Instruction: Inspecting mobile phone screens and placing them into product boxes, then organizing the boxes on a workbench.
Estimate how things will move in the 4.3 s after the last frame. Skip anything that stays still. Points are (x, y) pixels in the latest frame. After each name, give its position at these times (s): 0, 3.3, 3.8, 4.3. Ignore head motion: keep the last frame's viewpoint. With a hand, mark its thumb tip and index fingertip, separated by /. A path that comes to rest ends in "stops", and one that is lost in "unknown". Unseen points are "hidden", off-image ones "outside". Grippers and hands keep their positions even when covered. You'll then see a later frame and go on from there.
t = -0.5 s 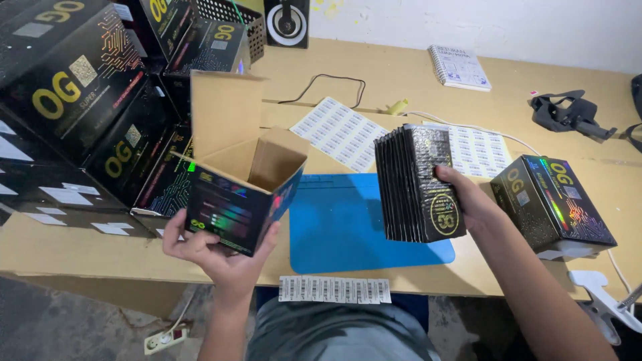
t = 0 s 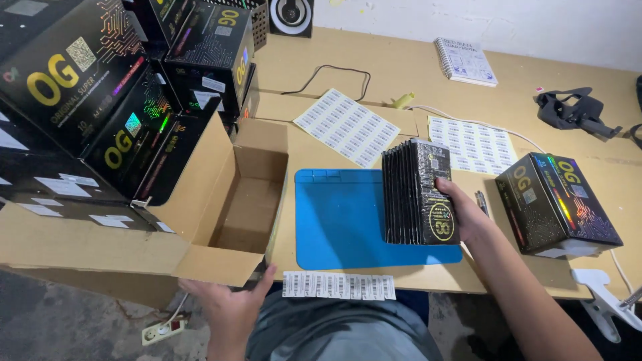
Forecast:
open black OG cardboard box: (233, 201) (243, 177) stops
stack of black screen packets: (420, 194) (311, 196) stops
right hand: (438, 184)/(419, 189) (353, 217)/(349, 185) (330, 226)/(327, 207) (336, 237)/(328, 201)

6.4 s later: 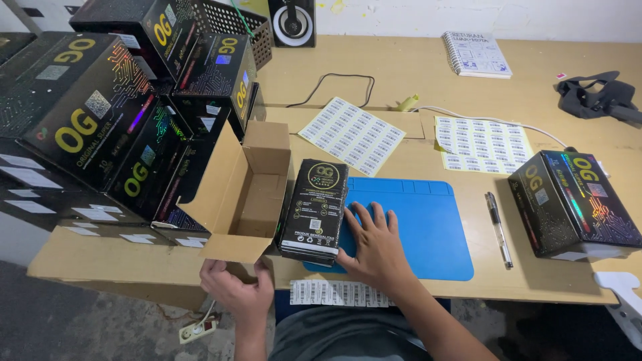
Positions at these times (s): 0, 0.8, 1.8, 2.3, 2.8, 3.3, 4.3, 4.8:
single black OG screen sleeve: hidden hidden hidden hidden hidden (325, 201) (434, 291) (430, 300)
left hand: (258, 260)/(226, 255) (257, 263)/(228, 257) (257, 265)/(229, 257) (256, 265)/(230, 258) (256, 265)/(231, 259) (256, 265)/(231, 257) (420, 338)/(406, 267) (405, 330)/(412, 284)
right hand: (334, 248)/(344, 207) (348, 212)/(342, 196) (343, 217)/(344, 210) (338, 238)/(329, 223) (351, 188)/(350, 210) (341, 203)/(344, 221) (432, 329)/(434, 295) (487, 301)/(473, 303)

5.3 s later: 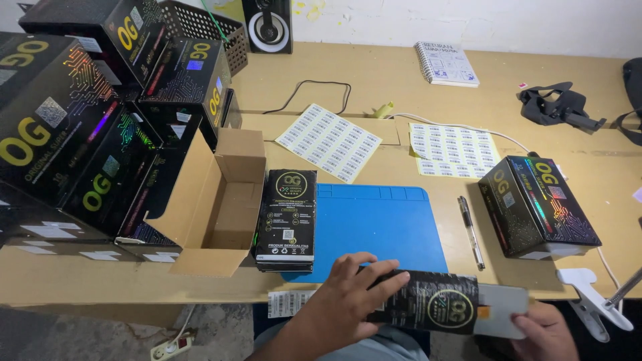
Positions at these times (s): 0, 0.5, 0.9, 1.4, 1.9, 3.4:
single black OG screen sleeve: (421, 301) (388, 243) (387, 245) (378, 235) stops
phone screen with orange flex cable: (499, 311) (536, 267) (521, 274) (491, 282) (425, 284) (359, 230)
left hand: (385, 331)/(406, 278) (392, 292)/(379, 248) (361, 295)/(381, 270) (391, 275)/(390, 253) (406, 329)/(429, 282) (360, 296)/(367, 222)
right hand: (517, 315)/(501, 312) (586, 298)/(591, 279) (573, 296)/(572, 282) (525, 299)/(541, 296) (464, 245)/(451, 247) (395, 346)/(373, 309)

